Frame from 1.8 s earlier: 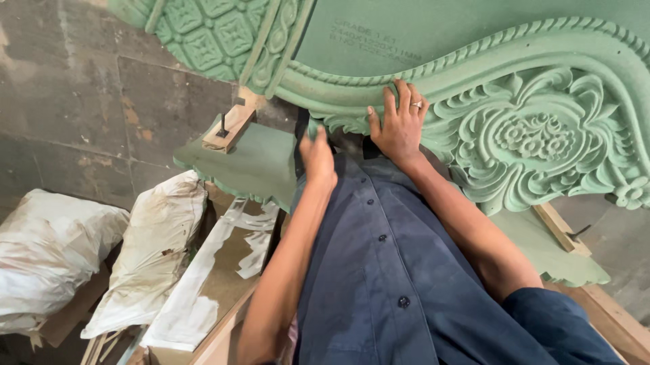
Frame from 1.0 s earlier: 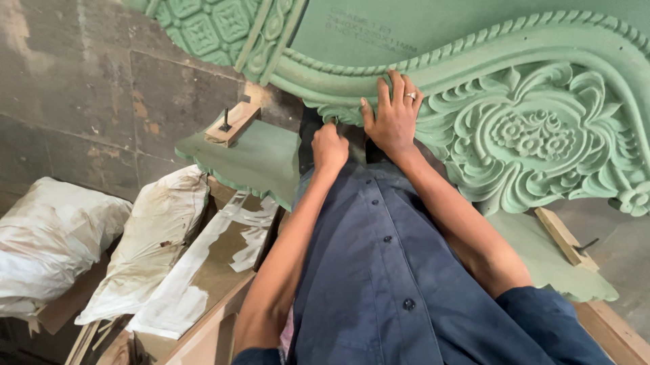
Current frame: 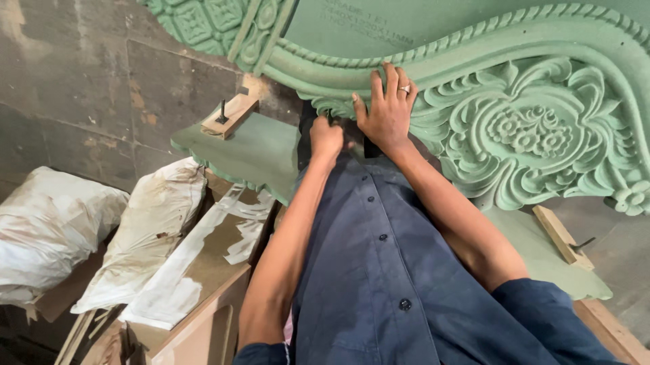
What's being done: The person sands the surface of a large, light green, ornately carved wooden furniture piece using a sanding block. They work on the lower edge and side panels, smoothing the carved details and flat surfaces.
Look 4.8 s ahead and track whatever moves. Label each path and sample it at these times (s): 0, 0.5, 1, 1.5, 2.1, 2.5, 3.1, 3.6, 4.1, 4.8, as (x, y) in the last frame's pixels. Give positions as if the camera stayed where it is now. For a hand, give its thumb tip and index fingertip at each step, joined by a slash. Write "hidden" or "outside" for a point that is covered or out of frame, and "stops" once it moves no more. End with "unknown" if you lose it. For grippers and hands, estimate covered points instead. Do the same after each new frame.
green folded sandpaper block: (327, 116) (342, 125) (353, 126) (349, 125) (346, 124) (352, 124) (357, 126) (361, 126) (360, 126) (373, 155)
left hand: (339, 124)/(343, 115) (330, 112)/(345, 102) (319, 112)/(345, 95) (313, 116)/(355, 99) (313, 116)/(346, 99) (318, 114)/(352, 96) (329, 116)/(355, 106) (379, 115)/(377, 109) (371, 118)/(369, 111) (371, 128)/(377, 129)
right hand: (356, 98)/(376, 73) (358, 100)/(377, 75) (357, 99)/(376, 73) (364, 96)/(377, 74) (366, 98)/(376, 77) (368, 94)/(376, 73) (373, 95)/(376, 77) (399, 117)/(402, 97) (396, 120)/(401, 99) (370, 175)/(374, 131)

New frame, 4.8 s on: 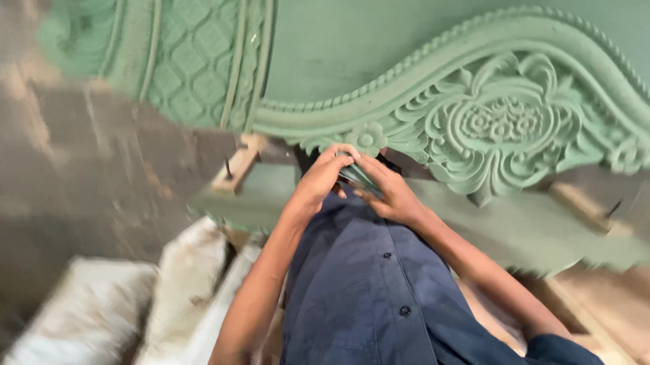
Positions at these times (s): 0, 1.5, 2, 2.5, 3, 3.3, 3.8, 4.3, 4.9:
green folded sandpaper block: (359, 177) (342, 156) (340, 151) (342, 153) (334, 177) (349, 173) (339, 159) (330, 167) (320, 161)
left hand: (350, 154)/(357, 154) (329, 115)/(331, 114) (327, 125)/(329, 122) (320, 124)/(323, 121) (320, 166)/(341, 160) (322, 181)/(339, 177) (356, 118)/(365, 96) (362, 115)/(375, 92) (359, 115)/(373, 91)
right hand: (360, 195)/(353, 156) (338, 147)/(343, 144) (327, 152)/(332, 140) (334, 150)/(336, 140) (339, 185)/(343, 170) (354, 185)/(354, 172) (359, 160)/(366, 149) (351, 167)/(354, 158) (333, 167)/(340, 159)

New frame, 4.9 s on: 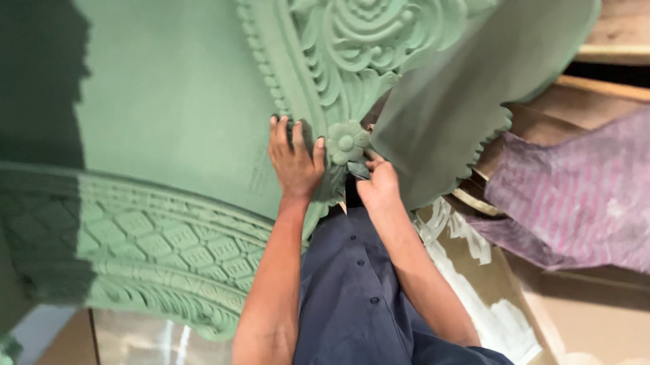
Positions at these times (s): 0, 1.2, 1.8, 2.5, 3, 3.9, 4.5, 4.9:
green folded sandpaper block: (359, 169) (358, 161) (359, 159) (370, 167) (375, 164) (379, 137) (375, 144) (383, 147)
right hand: (369, 160)/(364, 144) (385, 149)/(369, 143) (398, 147)/(370, 138) (397, 131)/(375, 138) (387, 119)/(367, 126) (415, 114)/(375, 115) (402, 114)/(367, 119) (414, 131)/(385, 126)

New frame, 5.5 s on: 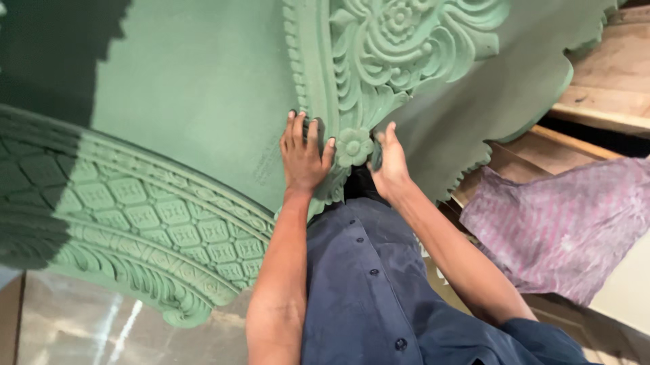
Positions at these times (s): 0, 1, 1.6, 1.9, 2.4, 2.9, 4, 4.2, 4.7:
green folded sandpaper block: (376, 155) (373, 142) (418, 141) (379, 133) (370, 132) (371, 135) (380, 124) stops
right hand: (394, 124)/(366, 128) (381, 160)/(396, 112) (420, 147)/(409, 131) (372, 153)/(370, 130) (364, 140)/(353, 125) (375, 150)/(365, 141) (396, 113)/(373, 114) (400, 109)/(373, 105) (376, 115)/(373, 107)

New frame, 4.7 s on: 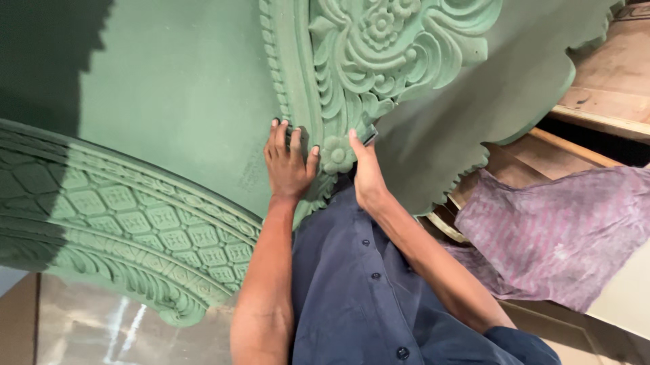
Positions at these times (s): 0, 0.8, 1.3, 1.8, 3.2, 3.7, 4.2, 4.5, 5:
green folded sandpaper block: (367, 134) (384, 107) (361, 131) (378, 105) (403, 112) (408, 110) (411, 102) (410, 100) (417, 92)
left hand: (314, 147)/(296, 128) (316, 149)/(298, 130) (314, 148)/(296, 128) (312, 149)/(294, 130) (375, 126)/(367, 96) (376, 126)/(368, 97) (374, 126)/(368, 95) stops
right hand: (358, 128)/(358, 116) (360, 118)/(357, 105) (346, 124)/(361, 100) (356, 115)/(370, 95) (416, 99)/(406, 91) (429, 100)/(411, 89) (451, 89)/(410, 71) (452, 90)/(416, 69) (404, 89)/(409, 75)

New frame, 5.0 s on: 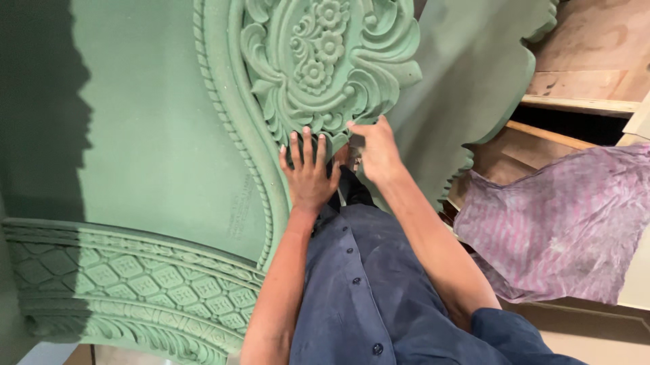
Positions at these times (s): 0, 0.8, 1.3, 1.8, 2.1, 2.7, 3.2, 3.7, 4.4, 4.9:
green folded sandpaper block: (366, 122) (399, 133) (392, 109) (391, 116) (396, 108) (395, 99) (427, 109) (396, 110) (409, 163) (431, 164)
left hand: (336, 162)/(321, 135) (347, 154)/(330, 123) (367, 127)/(357, 82) (367, 128)/(359, 82) (363, 129)/(360, 82) (357, 125)/(358, 82) (373, 125)/(360, 81) (368, 130)/(360, 81) (354, 167)/(349, 148) (418, 160)/(431, 136)
right hand: (351, 123)/(356, 108) (410, 134)/(403, 129) (420, 96)/(379, 85) (421, 97)/(385, 83) (423, 86)/(385, 79) (380, 108)/(373, 89) (435, 108)/(430, 101) (411, 82)/(375, 75) (433, 169)/(418, 160) (444, 151)/(433, 143)

